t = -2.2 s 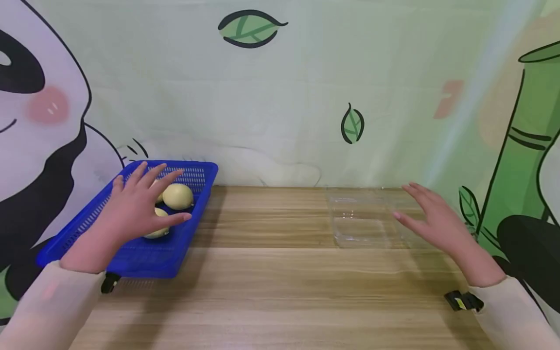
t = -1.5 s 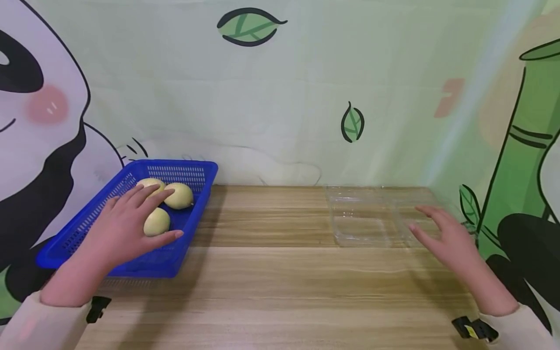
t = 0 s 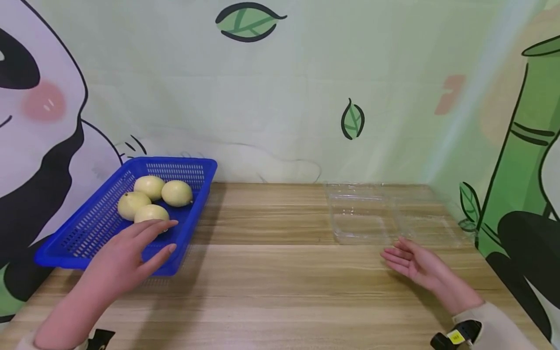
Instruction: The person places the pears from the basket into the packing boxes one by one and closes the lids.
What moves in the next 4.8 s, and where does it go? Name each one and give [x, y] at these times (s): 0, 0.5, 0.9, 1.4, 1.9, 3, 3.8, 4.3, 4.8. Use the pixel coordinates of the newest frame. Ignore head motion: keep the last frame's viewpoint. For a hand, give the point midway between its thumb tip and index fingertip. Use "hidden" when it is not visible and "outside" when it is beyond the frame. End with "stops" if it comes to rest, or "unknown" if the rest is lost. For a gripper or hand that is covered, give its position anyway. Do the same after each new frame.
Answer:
clear plastic clamshell box: [364, 214] [364, 214] [364, 214] [363, 213] [361, 214] [344, 216] [330, 219] [319, 221] [309, 223]
right hand: [382, 235] [385, 231] [385, 229] [382, 231] [381, 233] [364, 237] [352, 239] [343, 240] [332, 242]

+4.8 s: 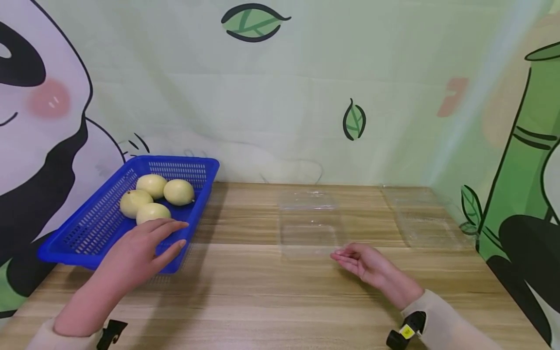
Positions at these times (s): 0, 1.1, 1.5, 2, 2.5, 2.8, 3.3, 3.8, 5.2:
clear plastic clamshell box: [311, 224] [294, 226] stops
left hand: [191, 231] [193, 224] [184, 203] [185, 172] [192, 164] [195, 166] [195, 175] [193, 184] [193, 192]
right hand: [333, 243] [317, 246] stops

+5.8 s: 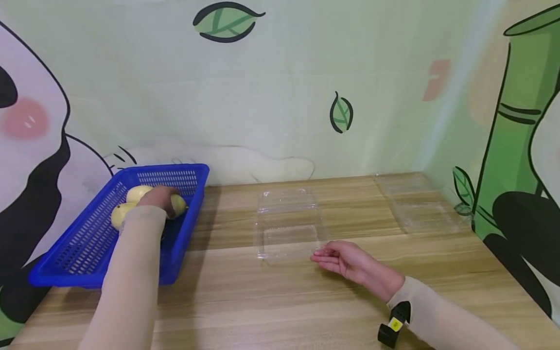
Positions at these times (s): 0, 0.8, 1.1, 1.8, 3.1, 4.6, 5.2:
pale yellow pear: [172, 205] [166, 196] [163, 190] [166, 182] [174, 185] [234, 196] [252, 198]
left hand: [184, 204] [176, 194] [173, 189] [176, 182] [185, 186] [237, 195] [255, 198]

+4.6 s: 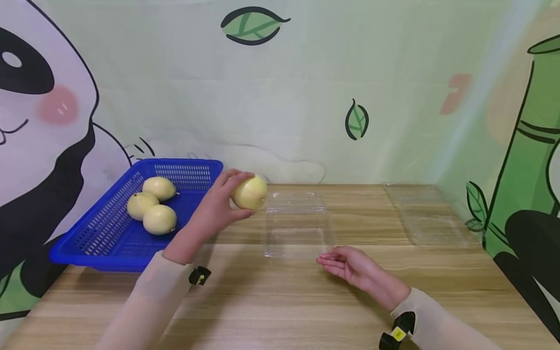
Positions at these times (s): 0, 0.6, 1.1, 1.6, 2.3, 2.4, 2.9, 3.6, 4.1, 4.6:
pale yellow pear: [250, 193] [266, 196] [283, 203] [296, 210] [307, 220] [309, 222] [314, 226] [315, 230] stops
left hand: [251, 193] [268, 197] [284, 203] [295, 209] [306, 217] [308, 219] [311, 221] [313, 226] stops

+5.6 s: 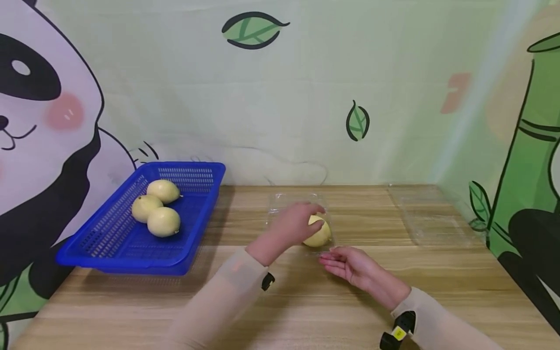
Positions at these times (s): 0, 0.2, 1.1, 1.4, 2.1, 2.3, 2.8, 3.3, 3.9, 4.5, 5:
left hand: [318, 215] [317, 213] [294, 206] [274, 196] [233, 177] [226, 177] [207, 175] [194, 180] [185, 191] [177, 202] [175, 209]

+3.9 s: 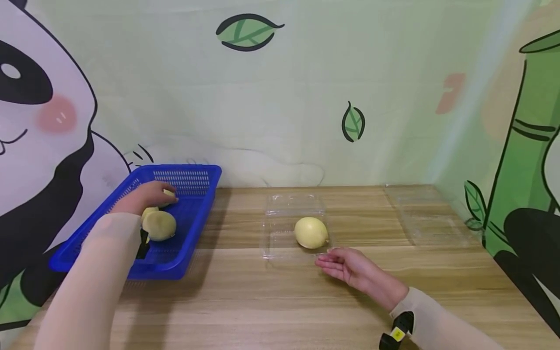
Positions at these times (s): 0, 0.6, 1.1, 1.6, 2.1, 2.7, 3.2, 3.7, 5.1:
pale yellow pear: [159, 226] [159, 226] [159, 226] [162, 225] [168, 226] [165, 227] [166, 215] [167, 203] [188, 175]
left hand: [181, 194] [172, 205] [171, 212] [172, 220] stops

